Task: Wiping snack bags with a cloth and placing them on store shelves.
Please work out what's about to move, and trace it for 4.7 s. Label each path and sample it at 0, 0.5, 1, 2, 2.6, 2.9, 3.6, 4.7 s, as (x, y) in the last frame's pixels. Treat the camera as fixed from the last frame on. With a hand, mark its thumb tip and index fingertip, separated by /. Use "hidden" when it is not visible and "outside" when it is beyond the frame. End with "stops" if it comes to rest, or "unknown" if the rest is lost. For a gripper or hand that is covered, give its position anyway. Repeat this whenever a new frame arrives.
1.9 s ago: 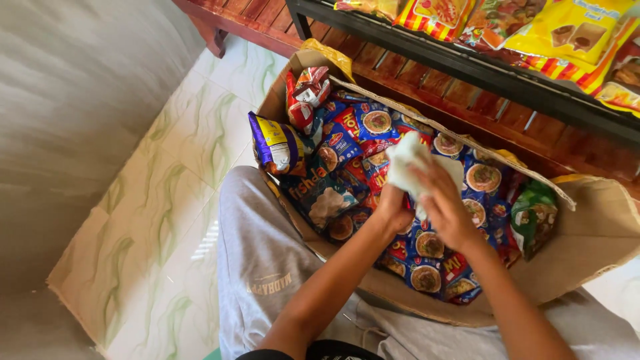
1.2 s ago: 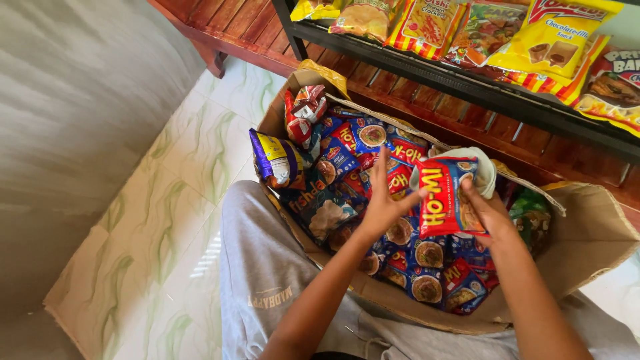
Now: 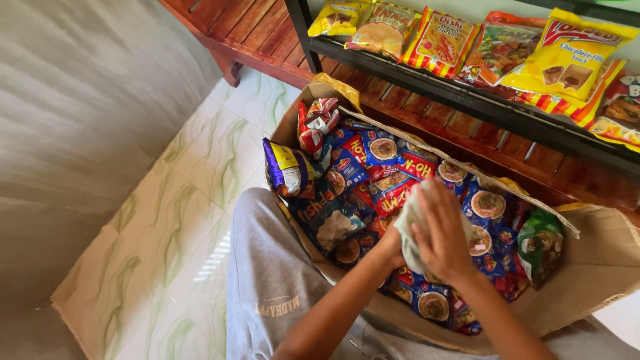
white wiping cloth: (420, 222) (486, 223) (478, 211) (497, 205) (449, 227) (481, 218) (456, 229) (479, 227)
red and blue Ho-Mi noodle packet: (421, 206) (438, 219) (438, 228) (429, 215) (432, 247) (435, 251) (430, 242) (443, 206)
left hand: (420, 205)/(436, 199) (412, 197)/(436, 209) (436, 222)/(436, 206) (427, 224)/(428, 211) (435, 263)/(438, 226) (423, 267)/(435, 232) (423, 259)/(429, 227) (462, 223)/(435, 198)
right hand: (422, 213)/(422, 184) (452, 214)/(457, 196) (476, 194)/(466, 205) (480, 188)/(487, 185) (462, 196)/(450, 212) (487, 189)/(477, 210) (459, 202)/(449, 222) (491, 194)/(468, 205)

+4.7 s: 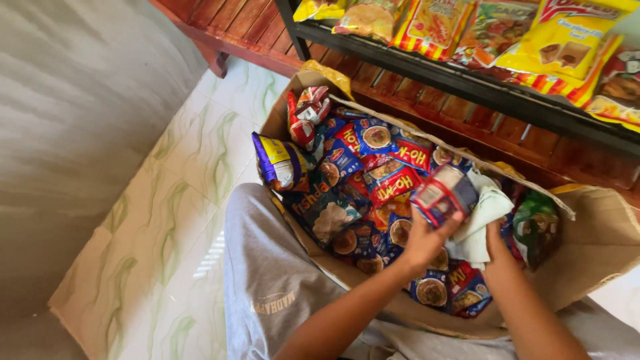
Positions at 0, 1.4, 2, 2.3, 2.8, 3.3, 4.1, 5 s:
white wiping cloth: (482, 218) (403, 229) stops
red and blue Ho-Mi noodle packet: (444, 197) outside outside hidden hidden hidden hidden hidden
purple Cheese Ring snack bag: (279, 163) (279, 163) (279, 163) (279, 163) (298, 180) (371, 174) (381, 210) (380, 238)
left hand: (464, 214)/(436, 189) (560, 219)/(579, 162) (537, 230)/(559, 184) (445, 231)/(452, 205) (394, 245)/(392, 224) (388, 220)/(395, 198) (388, 234)/(382, 194) (379, 217)/(378, 216)
right hand: (494, 183)/(470, 195) outside outside (546, 150)/(566, 130) (314, 194)/(318, 159) (446, 208)/(439, 193) (400, 224)/(419, 196) (415, 259)/(422, 221)

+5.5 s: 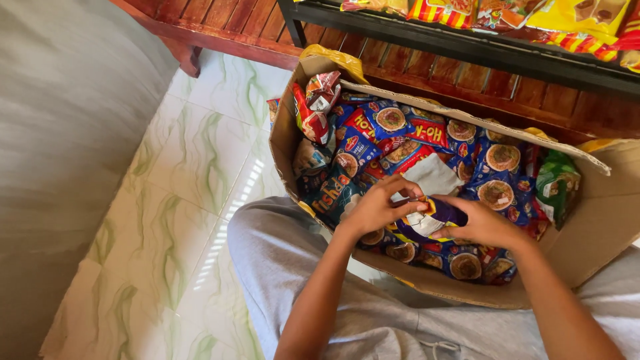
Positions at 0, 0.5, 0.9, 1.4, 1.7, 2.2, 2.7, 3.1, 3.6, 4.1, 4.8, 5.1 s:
white wiping cloth: (432, 177) (432, 177) (432, 177) (432, 177) (432, 177) (432, 177) (432, 177) (432, 177) (440, 194) (458, 122) (379, 126) (361, 177)
purple Cheese Ring snack bag: (428, 218) (424, 221) (426, 221) (423, 216) (425, 221) (408, 211) (403, 199) (380, 188) (354, 171) (350, 171) (354, 182) (321, 170)
left hand: (423, 209)/(418, 197) (414, 215)/(417, 203) (415, 219)/(419, 210) (407, 196)/(404, 190) (418, 208)/(413, 190) (412, 194)/(399, 182) (376, 178)/(391, 175) (356, 151)/(392, 159) (319, 144)/(345, 127) (314, 149)/(352, 137) (340, 148)/(376, 145) (307, 150)/(350, 139)
right hand: (438, 238)/(433, 199) (437, 240)/(432, 202) (435, 244)/(427, 205) (438, 232)/(433, 198) (440, 234)/(434, 213) (437, 219)/(431, 185) (457, 187)/(446, 169) (440, 175)/(422, 167) (420, 225)/(412, 205) (480, 157)/(464, 125) (379, 134)/(368, 120) (374, 197)/(362, 175)

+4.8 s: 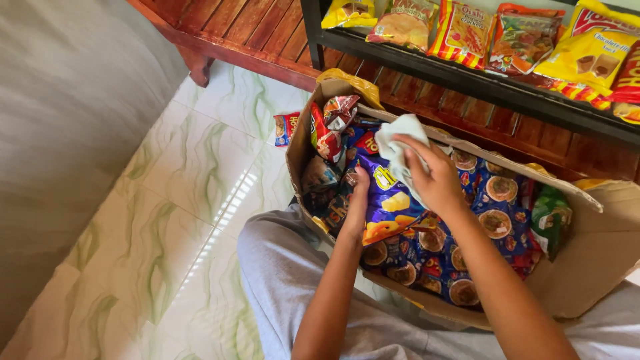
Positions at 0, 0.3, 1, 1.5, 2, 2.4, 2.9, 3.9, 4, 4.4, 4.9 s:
white wiping cloth: (403, 148) (382, 195) (385, 193) (457, 188) (488, 180) (496, 177) (408, 195) (491, 158) (464, 168) (394, 209) (439, 179)
purple Cheese Ring snack bag: (388, 198) (358, 184) (369, 180) (384, 181) (434, 201) (410, 194) (398, 206) (435, 211) (427, 205) (382, 175) (399, 195)
left hand: (360, 165)/(391, 166) (326, 165)/(367, 157) (348, 168)/(387, 175) (345, 165)/(373, 148) (394, 201)/(388, 166) (407, 204)/(394, 177) (401, 213)/(405, 197) (432, 224)/(424, 185) (428, 213)/(417, 182) (364, 170)/(359, 172) (387, 190)/(390, 181)
right hand: (402, 155)/(392, 142) (392, 215)/(384, 192) (368, 225)/(362, 198) (470, 173)/(467, 153) (459, 188)/(459, 182) (482, 173)/(496, 158) (388, 201)/(386, 171) (501, 131)/(479, 128) (464, 156)/(463, 140) (385, 240)/(372, 210) (426, 177)/(443, 142)

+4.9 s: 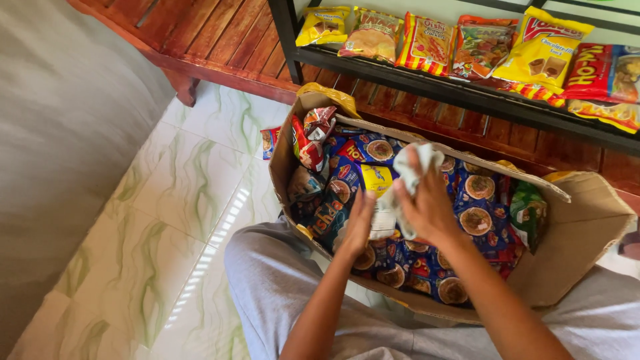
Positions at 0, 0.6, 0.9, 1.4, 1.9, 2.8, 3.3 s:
white wiping cloth: (415, 180) (417, 185) (445, 186) (462, 193) (466, 193) (479, 189) (491, 184)
purple Cheese Ring snack bag: (382, 198) (394, 208) (390, 190) (416, 197) (417, 202) (421, 199) (409, 196)
left hand: (370, 194)/(374, 186) (373, 191)/(385, 191) (370, 187)/(368, 167) (399, 208)/(376, 177) (401, 224)/(396, 192) (404, 215)/(400, 196) (403, 212)/(393, 189)
right hand: (404, 179)/(418, 146) (412, 176)/(407, 163) (462, 172)/(436, 170) (440, 196)/(439, 189) (441, 204)/(443, 189) (453, 194)/(458, 181) (484, 184)/(486, 165)

